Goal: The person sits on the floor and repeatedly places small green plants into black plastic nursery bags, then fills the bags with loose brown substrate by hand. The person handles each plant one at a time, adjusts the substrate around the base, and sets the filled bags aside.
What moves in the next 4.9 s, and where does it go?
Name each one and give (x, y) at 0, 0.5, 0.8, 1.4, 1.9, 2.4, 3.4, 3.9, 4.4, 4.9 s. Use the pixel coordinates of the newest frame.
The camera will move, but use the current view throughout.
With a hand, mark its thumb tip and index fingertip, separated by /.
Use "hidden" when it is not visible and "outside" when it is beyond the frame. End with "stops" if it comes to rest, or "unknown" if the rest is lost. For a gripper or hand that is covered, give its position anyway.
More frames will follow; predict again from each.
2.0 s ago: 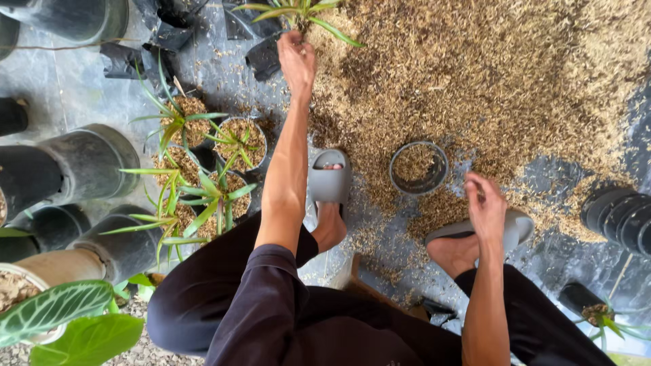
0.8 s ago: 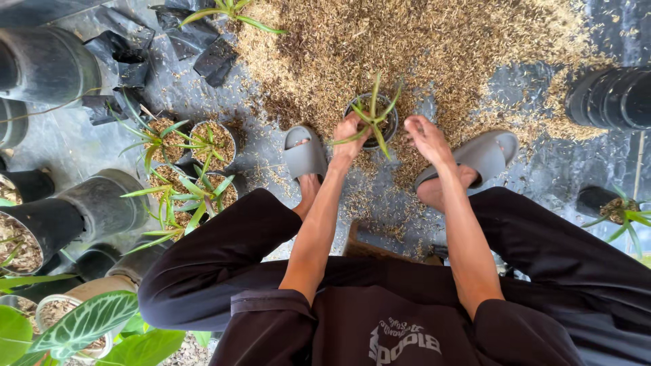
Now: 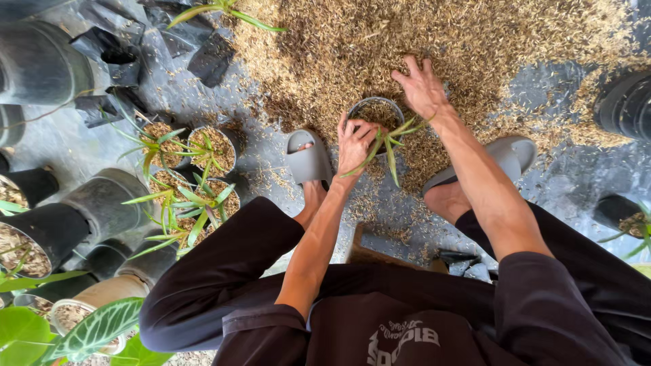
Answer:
yellow-green spiky plant: (388, 137) (384, 142) (383, 140) (384, 141) (381, 139) (379, 139) (371, 127) (376, 130) (380, 132) (380, 126)
left hand: (383, 139)/(385, 130) (382, 143)/(380, 139) (381, 140)/(379, 137) (382, 141)/(380, 139) (381, 139)/(375, 138) (377, 141)/(375, 137) (368, 126)/(363, 112) (377, 136)/(374, 123) (377, 140)/(379, 129) (360, 140)/(358, 124)
right hand: (410, 91)/(394, 74) (395, 103)/(395, 84) (368, 73)/(370, 43) (386, 101)/(387, 80) (387, 123)/(377, 117) (422, 108)/(373, 92) (403, 147)/(412, 124) (393, 168)/(397, 142) (386, 169)/(389, 143) (392, 149)/(402, 113)

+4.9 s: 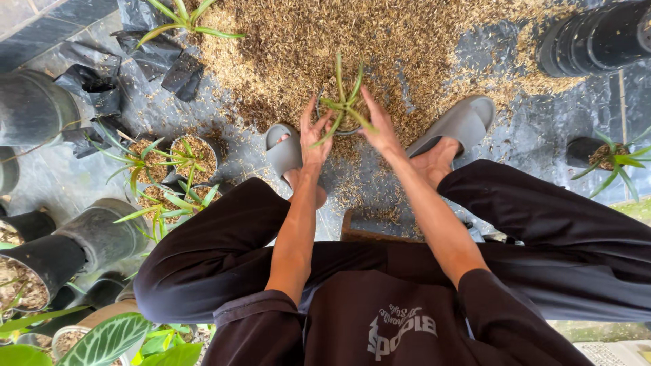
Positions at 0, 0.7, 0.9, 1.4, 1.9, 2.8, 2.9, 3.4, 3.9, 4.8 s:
left hand: (328, 122)/(322, 106) (347, 120)/(347, 92) (348, 114)/(341, 87) (338, 100)/(333, 83) (343, 110)/(337, 92) (335, 120)/(340, 99) (333, 120)/(340, 101) (331, 102)/(328, 80) (330, 109)/(322, 102) (342, 123)/(328, 117)
right hand: (359, 125)/(360, 90) (375, 117)/(401, 77) (370, 140)/(380, 106) (360, 129)/(373, 97) (350, 150)/(352, 125) (366, 116)/(355, 106) (369, 116)/(360, 110) (363, 100)/(345, 86) (365, 107)/(374, 89) (352, 119)/(376, 92)

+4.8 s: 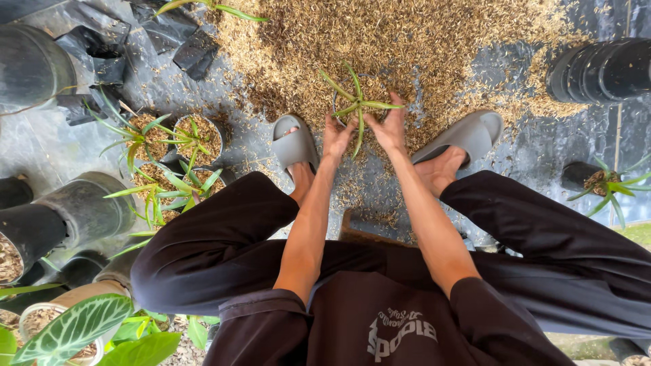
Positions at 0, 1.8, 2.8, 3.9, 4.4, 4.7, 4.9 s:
yellow-green spiky plant: (360, 103) hidden (154, 273) hidden hidden hidden hidden
small black plastic pot: (361, 104) hidden (156, 276) hidden hidden hidden hidden
right hand: (365, 118)/(393, 93) (375, 141)/(373, 139) (406, 140)/(406, 132) (562, 223)/(561, 223) unknown

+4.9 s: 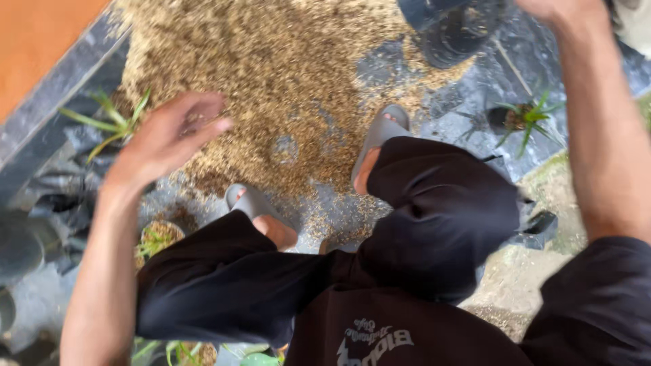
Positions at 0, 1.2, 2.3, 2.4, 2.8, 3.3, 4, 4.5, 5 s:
small black plastic pot: hidden (327, 209) (290, 140) (290, 140) (295, 144) (289, 136) stops
left hand: (228, 128)/(220, 98) (235, 191)/(230, 177) (241, 187)/(237, 172) (242, 186)/(237, 171) (240, 181)/(234, 165) (238, 179)/(232, 164) (233, 174)/(226, 160) (237, 166)/(231, 159) (242, 162)/(236, 162)

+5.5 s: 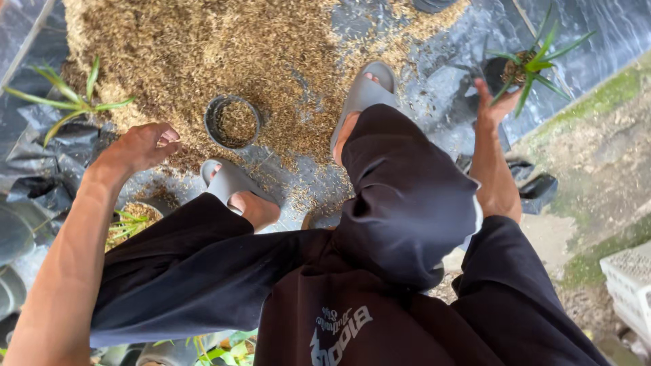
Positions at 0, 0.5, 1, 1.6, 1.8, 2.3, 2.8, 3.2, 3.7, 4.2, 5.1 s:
dark green spiky plant: (531, 66) (436, 33) outside outside (64, 7) (49, 5) (53, 9) (54, 12) (50, 10) (82, 9) (124, 65)
black plastic nursery bag: (501, 73) (414, 56) (210, 33) (143, 12) (134, 3) (118, 0) (118, 9) (117, 16) (105, 4) (121, 0) outside
left hand: (178, 147)/(173, 139) (224, 134)/(217, 113) outside outside outside outside outside outside outside outside (118, 45)/(136, 47)
right hand: (478, 74)/(534, 65) (397, 67)/(444, 42) (202, 70)/outside (175, 45)/outside (161, 32)/outside (164, 22)/outside (168, 23)/(163, 5) (158, 25)/(158, 10) (148, 3)/outside outside outside

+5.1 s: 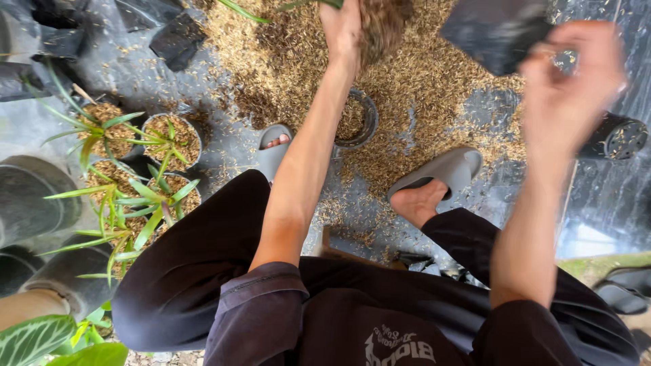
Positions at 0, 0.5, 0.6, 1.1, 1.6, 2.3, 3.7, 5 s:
dark green spiky plant: (341, 4) (348, 82) (350, 90) (356, 109) (360, 112) (352, 118) stops
black plastic nursery bag: (496, 30) (432, 69) (420, 82) (443, 63) (522, 138) (518, 131) stops
left hand: outside (368, 76)/(358, 79) (371, 88)/(358, 87) (371, 115)/(357, 110) (365, 118)/(356, 110) (353, 121)/(349, 115) stops
right hand: (526, 70)/(529, 57) (448, 78)/(449, 72) (445, 82)/(446, 76) (469, 69)/(471, 64) (531, 122)/(542, 108) (419, 40)/(417, 12) (397, 68)/(387, 36) (373, 75)/(395, 19)

